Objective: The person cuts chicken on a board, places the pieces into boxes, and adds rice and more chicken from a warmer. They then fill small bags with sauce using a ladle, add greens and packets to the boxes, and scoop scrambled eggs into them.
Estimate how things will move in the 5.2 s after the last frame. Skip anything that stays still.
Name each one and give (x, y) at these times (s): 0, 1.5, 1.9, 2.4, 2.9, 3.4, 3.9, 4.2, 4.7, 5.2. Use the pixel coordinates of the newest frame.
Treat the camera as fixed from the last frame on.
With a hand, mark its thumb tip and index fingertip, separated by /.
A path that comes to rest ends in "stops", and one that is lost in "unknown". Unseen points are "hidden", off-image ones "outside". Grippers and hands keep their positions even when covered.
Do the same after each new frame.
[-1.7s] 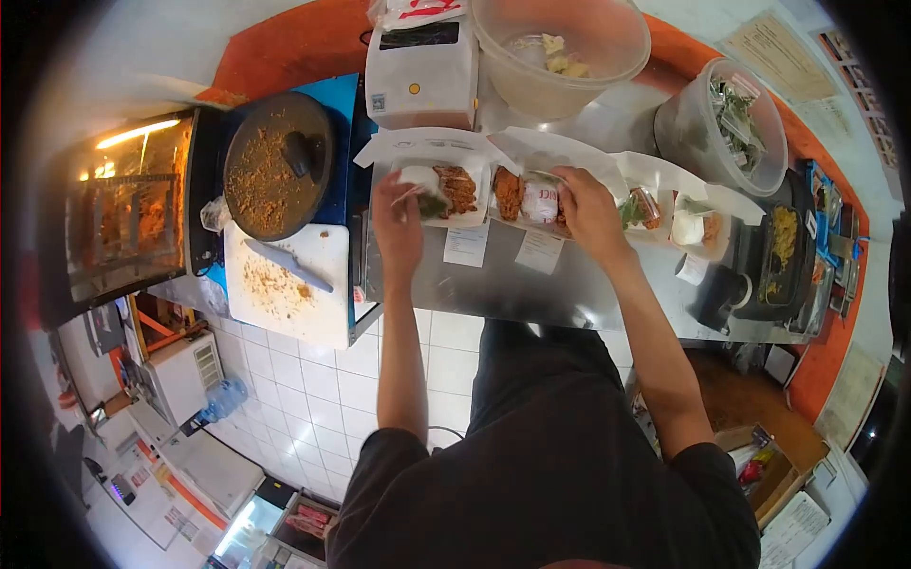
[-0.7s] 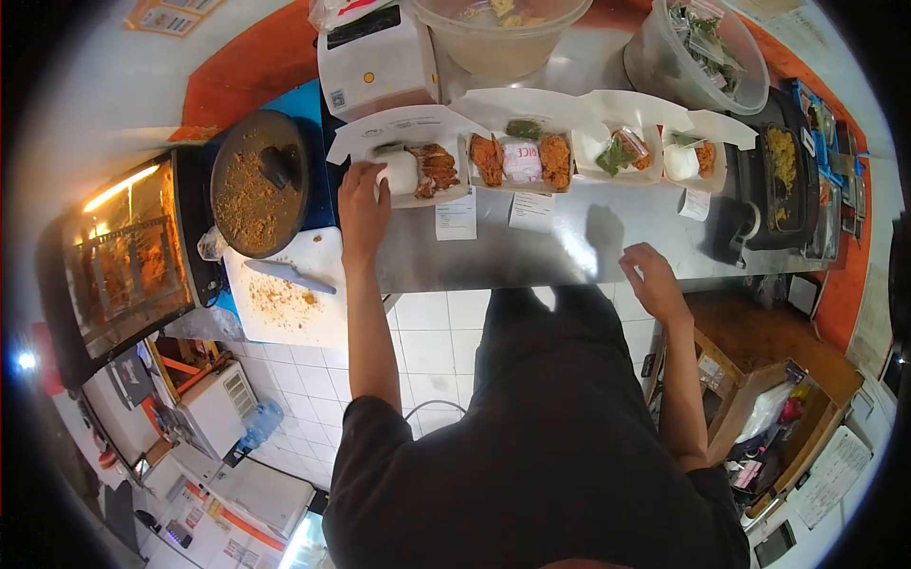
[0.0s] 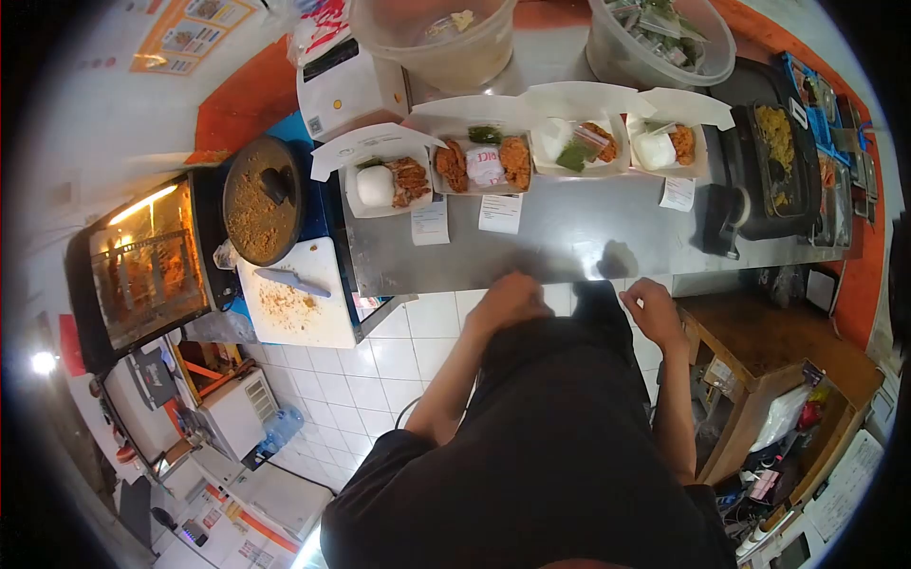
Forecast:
left hand: (542, 305)/(538, 301) (648, 308)/(648, 305) (639, 315)/(635, 314) (699, 343)/(702, 346) (773, 343)/(769, 344) (820, 289)/(820, 289) (835, 255)/(833, 245) (861, 237)/(858, 223) (866, 221)/(864, 211) (865, 227)/(864, 213)
right hand: (625, 297)/(633, 296) (695, 354)/(690, 360) (682, 370)/(677, 378) (654, 421)/(648, 421) (718, 404)/(714, 402) (840, 301)/(839, 299) (830, 217)/(828, 214) (854, 223)/(850, 220) (868, 221)/(863, 220) (870, 228)/(869, 217)

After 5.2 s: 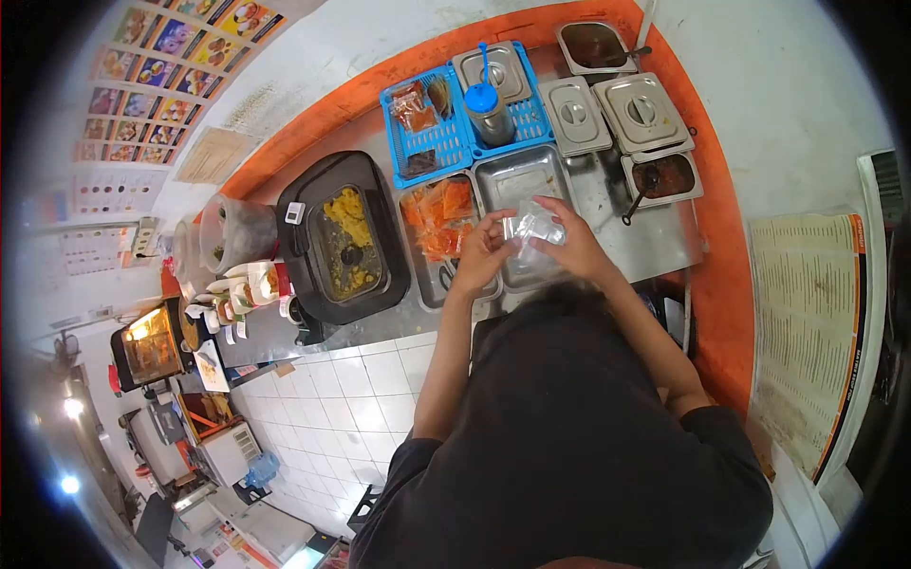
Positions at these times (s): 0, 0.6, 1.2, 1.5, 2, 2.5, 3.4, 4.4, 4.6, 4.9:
small clear zip bag for sauce: (515, 229) (495, 238) (524, 266) (512, 259) (525, 258) (509, 246) (486, 236) (521, 225) (522, 227) (528, 246)
bunch of small clear plastic bags: (535, 230) (539, 247) (553, 276) (542, 248) (540, 202) stops
left hand: (518, 240)/(512, 215) (496, 243)/(496, 223) (531, 267)/(531, 257) (523, 260)/(518, 252) (530, 259)/(523, 249) (511, 241)/(514, 233) (491, 230)/(493, 225) (519, 213)/(517, 210) (527, 219)/(525, 215) (522, 243)/(517, 244)
right hand: (534, 232)/(537, 211) (550, 238)/(550, 239) (542, 265)/(547, 262) (541, 239)/(550, 232) (534, 250)/(531, 251) (517, 237)/(524, 237) (494, 229)/(506, 233) (527, 218)/(536, 227) (528, 217)/(537, 226) (529, 238)/(534, 242)

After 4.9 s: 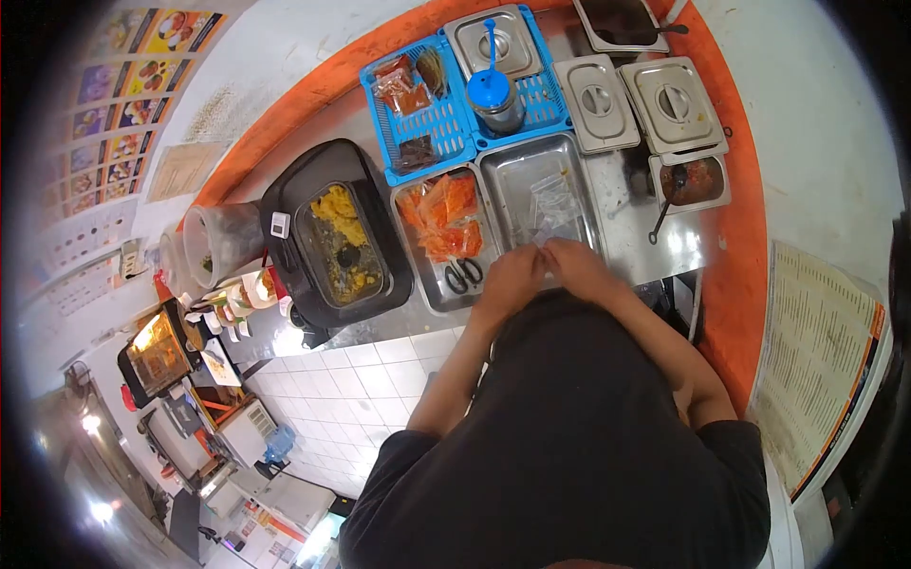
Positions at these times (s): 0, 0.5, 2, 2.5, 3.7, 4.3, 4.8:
small clear zip bag for sauce: (544, 260) (545, 277) (589, 128) (601, 96) (596, 117) (592, 121) (594, 124)
long dark sauce ladle: (659, 31) (659, 31) (618, 12) (627, 23) (630, 25) (631, 14) (637, 18)
left hand: (537, 257)/(532, 256) (537, 271)/(527, 273) (605, 145)/(599, 99) (615, 108)/(612, 71) (607, 134)/(605, 95) (603, 139)/(604, 99) (603, 143)/(604, 102)
right hand: (546, 253)/(551, 255) (552, 272)/(560, 279) (628, 22)/(622, 18) (645, 42)/(636, 33) (646, 46)/(631, 35) (642, 9)/(639, 10) (645, 17)/(643, 18)

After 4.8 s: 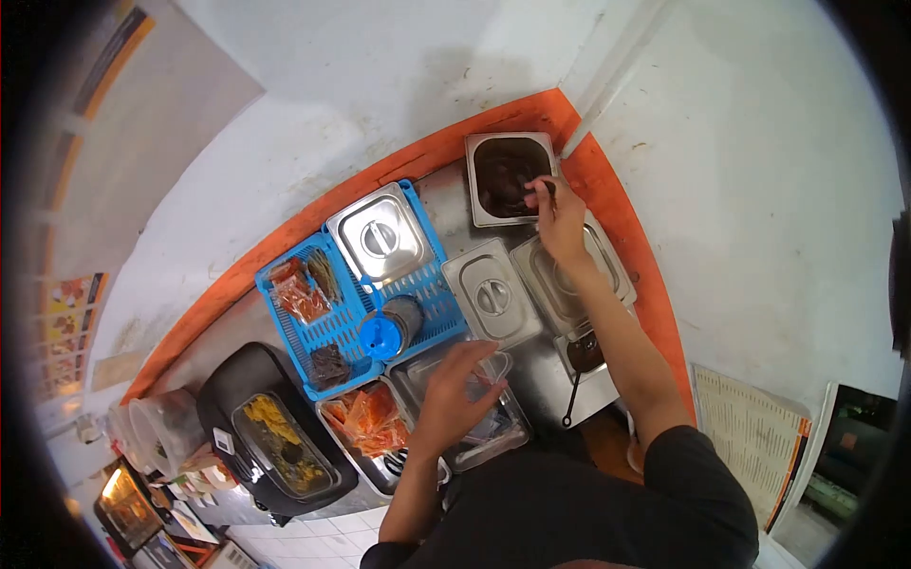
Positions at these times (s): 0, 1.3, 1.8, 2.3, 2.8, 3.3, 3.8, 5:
small clear zip bag for sauce: (491, 370) (478, 374) (473, 377) (469, 381) (466, 373) (474, 376) (469, 371) (478, 173)
long dark sauce ladle: (530, 188) (542, 178) (553, 182) (559, 186) (554, 188) (549, 188) (549, 178) (568, 158)
left hand: (502, 384)/(498, 344) (491, 388)/(483, 351) (485, 391)/(479, 352) (484, 394)/(478, 354) (481, 392)/(473, 351) (486, 390)/(479, 346) (483, 385)/(476, 345) (497, 188)/(468, 150)
right hand: (539, 186)/(537, 185) (560, 173)/(555, 173) (569, 169)/(564, 173) (574, 168)/(568, 173) (569, 169)/(563, 175) (569, 169)/(560, 177) (578, 171)/(569, 172) (632, 182)/(620, 179)

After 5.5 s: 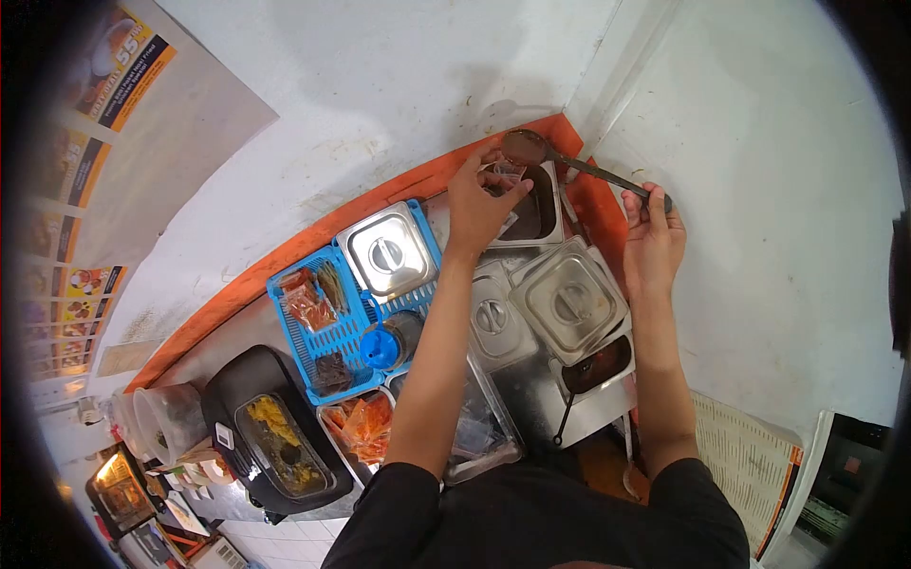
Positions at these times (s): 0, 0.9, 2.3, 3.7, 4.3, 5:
small clear zip bag for sauce: (501, 176) (511, 169) (509, 181) outside outside (178, 529)
long dark sauce ladle: (587, 169) (589, 185) (587, 189) hidden hidden hidden
left hand: (529, 186)/(499, 148) (537, 182)/(512, 139) (527, 197)/(504, 154) outside outside (177, 528)/(173, 526)
right hand: (660, 191)/(647, 187) (648, 221)/(639, 211) (652, 216)/(639, 209) outside outside (183, 532)/(183, 531)

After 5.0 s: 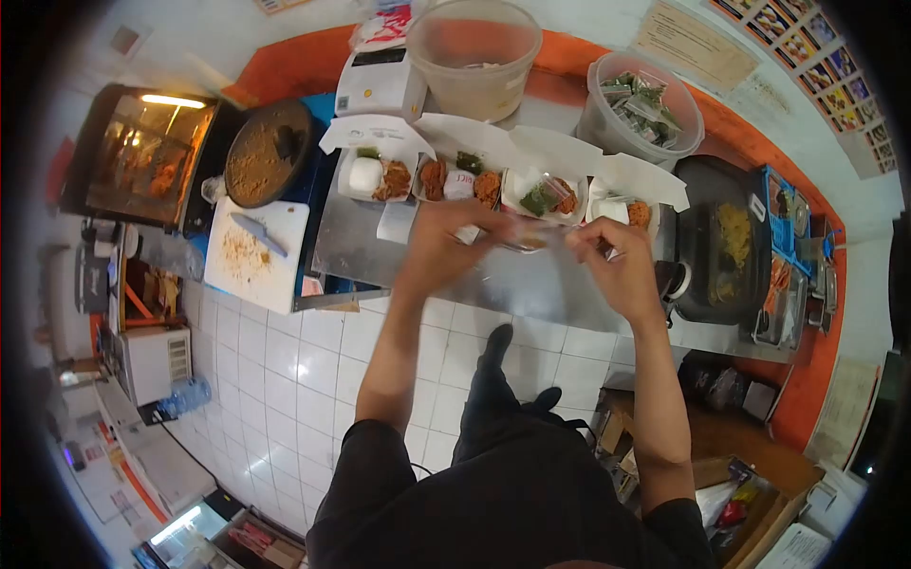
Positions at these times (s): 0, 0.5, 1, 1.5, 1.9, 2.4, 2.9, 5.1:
small clear zip bag for sauce: (532, 236) (456, 140) hidden hidden hidden hidden hidden hidden
empty small clear zip bag: hidden hidden (622, 541) outside outside outside outside outside
left hand: (503, 235)/(509, 220) (464, 147)/(463, 123) (628, 528)/(643, 529) outside outside outside outside outside
right hand: (578, 248)/(585, 247) (674, 417)/(673, 419) (616, 550)/(632, 538) outside outside outside outside outside

